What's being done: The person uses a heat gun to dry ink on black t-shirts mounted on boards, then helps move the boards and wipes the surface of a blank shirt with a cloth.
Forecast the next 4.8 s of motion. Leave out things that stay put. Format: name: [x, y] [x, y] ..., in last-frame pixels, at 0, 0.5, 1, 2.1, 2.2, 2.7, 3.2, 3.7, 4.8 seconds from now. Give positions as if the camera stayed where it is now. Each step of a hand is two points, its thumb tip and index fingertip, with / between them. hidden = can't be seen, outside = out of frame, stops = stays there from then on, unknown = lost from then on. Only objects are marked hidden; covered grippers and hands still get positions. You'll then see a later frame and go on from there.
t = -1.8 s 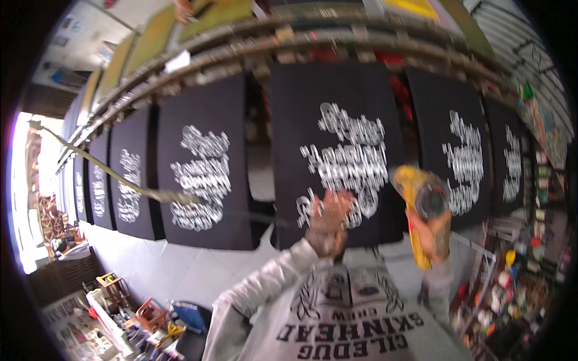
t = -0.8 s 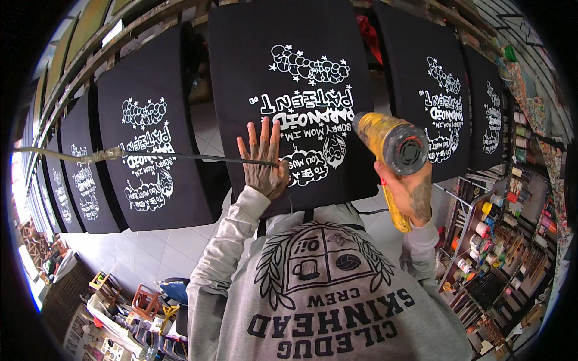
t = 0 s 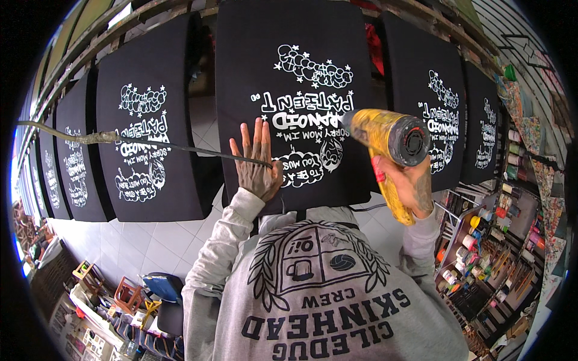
yellow heat gun: [388, 139] [376, 148] [312, 174] [298, 199] [301, 224] [334, 203] [366, 178] [378, 171] [402, 113]
taped power cord: [158, 143] [150, 130] [137, 186] [146, 208] [147, 209] [160, 181] [151, 189] [150, 180] [136, 182]
left hand: [273, 163]/[264, 123] [268, 165]/[252, 127] [262, 202]/[241, 174] [270, 236]/[265, 233] [268, 231]/[265, 229] [262, 217]/[282, 217] [265, 216]/[280, 213] [266, 211]/[272, 206] [240, 198]/[222, 193]
right hand: [381, 156]/[385, 145] [371, 167]/[375, 153] [317, 197]/[315, 142] [313, 212]/[297, 199] [322, 233]/[301, 220] [347, 221]/[332, 204] [374, 200]/[364, 160] [388, 189]/[375, 153] [401, 144]/[400, 91]

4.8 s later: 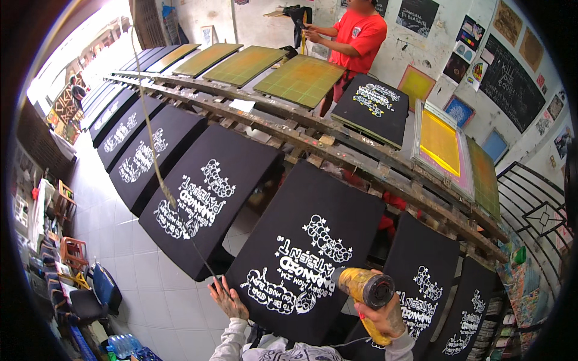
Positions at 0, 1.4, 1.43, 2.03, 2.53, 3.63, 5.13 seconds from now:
yellow heat gun: [366, 289] [362, 284] [367, 283] [368, 283] [365, 277] [364, 263] [374, 247]
taped power cord: [181, 221] [183, 225] [183, 224] [180, 222] hidden [194, 211] [186, 226]
right hand: [355, 309]/[372, 275] [359, 302]/[370, 268] [360, 301]/[371, 267] [363, 302]/[373, 267] [359, 294]/[370, 263] [361, 278]/[363, 261] [372, 261]/[374, 246]

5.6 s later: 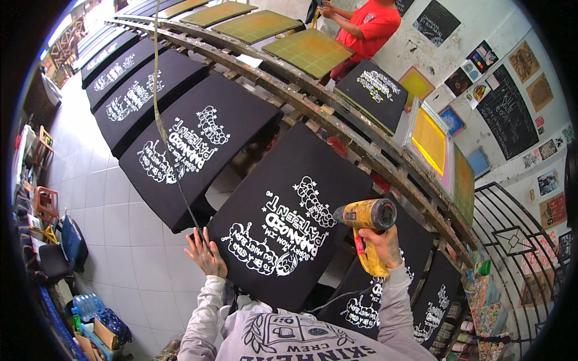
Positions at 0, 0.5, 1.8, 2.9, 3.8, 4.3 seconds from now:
taped power cord: [172, 162] [171, 163] hidden hidden [160, 170] [137, 168]
right hand: [360, 235]/[364, 219] [356, 236]/[360, 220] [350, 239]/[357, 220] [351, 243]/[357, 224] [352, 241]/[366, 206] [362, 227]/[368, 197]

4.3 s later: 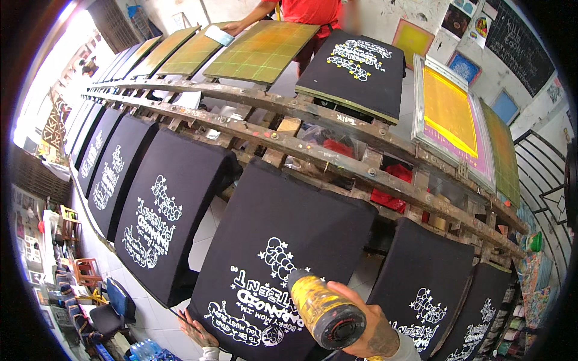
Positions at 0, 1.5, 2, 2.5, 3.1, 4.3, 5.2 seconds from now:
yellow heat gun: [325, 310] [291, 327] [294, 310] [282, 296] [309, 301] [300, 309] [336, 337]
taped power cord: [122, 260] [150, 241] [129, 234] [111, 224] stops
black smartphone: [219, 35] [219, 35] [219, 35] [219, 35] [197, 65] [156, 130] [251, 67]
left hand: [193, 322]/[181, 311] [226, 328]/[228, 317] [166, 295]/[178, 266] [121, 146]/[110, 136] [200, 62]/[199, 68] [159, 131]/[171, 129] [250, 62]/[251, 69]
right hand: [324, 332]/[336, 286] [280, 342]/[288, 336] [282, 331]/[289, 327] [269, 319]/[281, 308] [287, 332]/[320, 308] [279, 331]/[325, 301] [308, 360]/[330, 345]

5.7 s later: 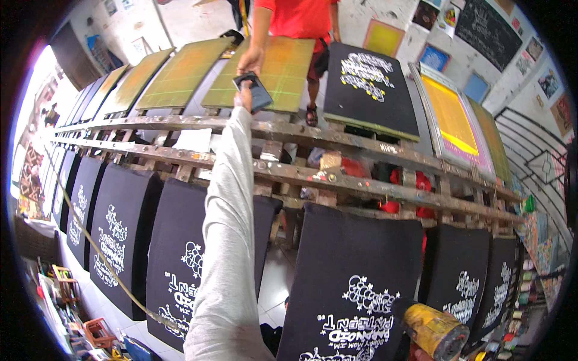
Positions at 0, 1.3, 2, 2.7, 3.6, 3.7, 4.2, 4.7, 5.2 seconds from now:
yellow heat gun: [433, 330] [387, 306] [396, 294] [396, 295] [415, 302] [409, 307] [407, 319] [424, 322] [433, 315]
black smartphone: [254, 91] hidden hidden hidden [282, 55] stops
left hand: [249, 80]/[247, 85] [328, 274]/[322, 256] [340, 303]/[336, 276] [339, 291]/[341, 264] [356, 298]/[355, 274] [356, 300]/[355, 275] [355, 300]/[359, 276] [364, 305]/[369, 280] [367, 304]/[370, 279]
right hand: [422, 348]/[440, 320] [379, 325]/[392, 298] [386, 314]/[395, 295] [386, 314]/[398, 289] [401, 325]/[416, 302] [400, 327]/[413, 303] [398, 338]/[408, 318] [415, 339]/[424, 324] [425, 330]/[432, 317]

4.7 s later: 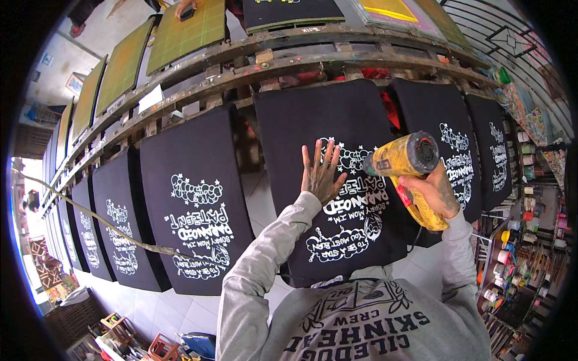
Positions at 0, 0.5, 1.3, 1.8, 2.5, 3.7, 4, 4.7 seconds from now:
yellow heat gun: [404, 159] [412, 152] [389, 144] [385, 136] [411, 163] [394, 175] [383, 184] [477, 207]
taped power cord: [161, 250] [161, 250] [161, 250] [161, 250] [161, 250] [163, 246] [186, 272] outside
left hand: [345, 175]/[336, 147] [347, 173]/[337, 146] [343, 169]/[336, 143] [336, 169]/[336, 143] [343, 176]/[340, 149] [210, 241]/[187, 251] [231, 278]/[241, 259] outside
right hand: [404, 180]/[406, 162] [412, 170]/[412, 156] [386, 163]/[390, 143] [382, 160]/[387, 137] [410, 181]/[413, 163] [389, 196]/[391, 178] [385, 206]/[385, 186] [492, 214]/[478, 219]

